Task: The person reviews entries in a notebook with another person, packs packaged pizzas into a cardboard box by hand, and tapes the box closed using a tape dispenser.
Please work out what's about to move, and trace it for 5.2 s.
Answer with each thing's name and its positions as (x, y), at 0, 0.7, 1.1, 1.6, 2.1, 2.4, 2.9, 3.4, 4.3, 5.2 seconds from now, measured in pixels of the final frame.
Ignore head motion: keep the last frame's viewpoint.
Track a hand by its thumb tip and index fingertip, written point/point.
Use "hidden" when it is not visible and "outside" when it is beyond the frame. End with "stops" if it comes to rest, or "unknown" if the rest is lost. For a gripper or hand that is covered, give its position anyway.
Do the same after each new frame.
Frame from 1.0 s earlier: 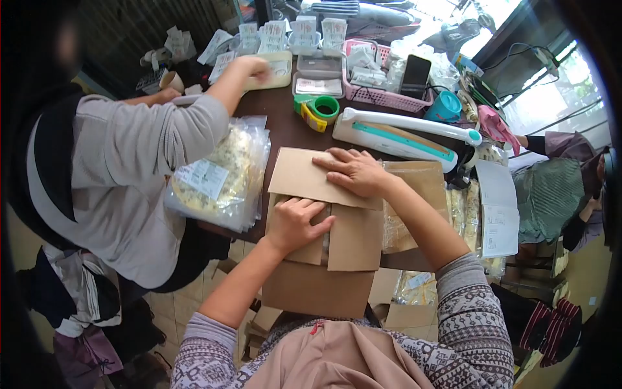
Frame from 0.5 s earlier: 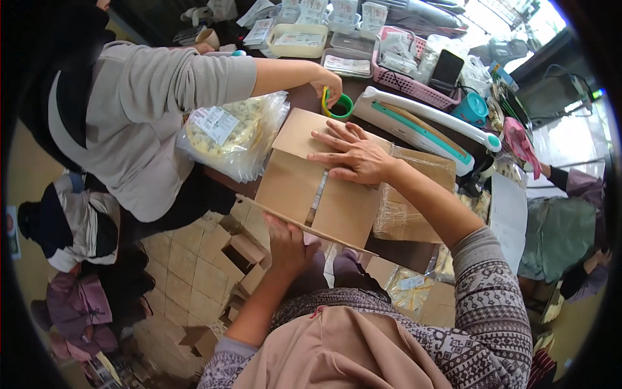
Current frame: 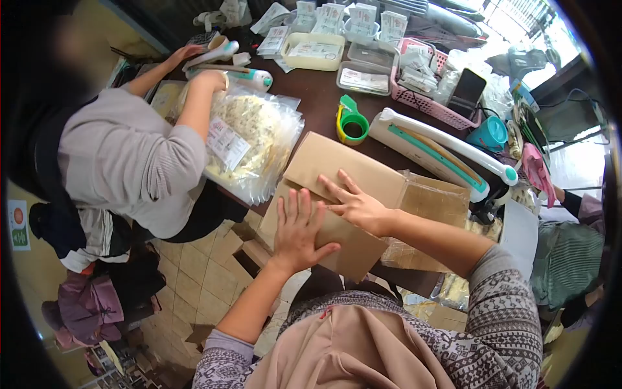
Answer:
plain brown cardboard box: (332, 206) (327, 202) (331, 207) (324, 238) (334, 209) (332, 210) (332, 210) (332, 210) (338, 214) (343, 218)
green and yellow tape dispenser: (351, 123) (352, 117) (403, 142) (411, 195) (397, 252) (394, 253) (394, 257) (350, 226) (330, 215) (417, 257)
left hand: (338, 243)/(321, 196) (340, 234)/(356, 197) (336, 243)/(353, 202) (332, 244)/(341, 208) (343, 226)/(347, 201) (328, 207)/(344, 212) (322, 216)/(332, 217) (259, 171)/(263, 175) (300, 174)/(284, 183) (385, 244)/(386, 197)
right hand: (343, 210)/(322, 195) (332, 119)/(340, 99) (410, 150)/(407, 131) (404, 217)/(415, 175) (381, 267)/(390, 245) (380, 271)/(386, 246) (380, 270)/(384, 251) (365, 256)/(350, 214) (345, 244)/(324, 210) (420, 280)/(414, 256)

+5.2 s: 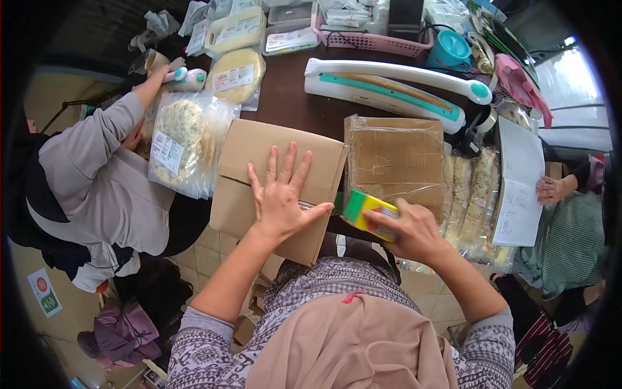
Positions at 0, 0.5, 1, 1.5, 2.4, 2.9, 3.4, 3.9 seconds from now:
plain brown cardboard box: (278, 190) (280, 189) (279, 183) (282, 186) (299, 195) (297, 187) stops
green and yellow tape dispenser: (371, 215) (414, 175) (406, 183) stops
left hand: (331, 208)/(314, 155) (336, 198)/(305, 153) (226, 170)/(214, 169) (225, 194)/(224, 189) (300, 212)/(274, 173) (324, 217)/(311, 173) (383, 224)/(398, 191) (398, 237)/(424, 209)
right hand: (388, 241)/(368, 215) (387, 207)/(388, 170) (308, 217)/(338, 185) (305, 199)/(335, 170) (442, 170)/(438, 170) (442, 148)/(437, 148) (457, 132)/(458, 130) (427, 150)/(429, 135)

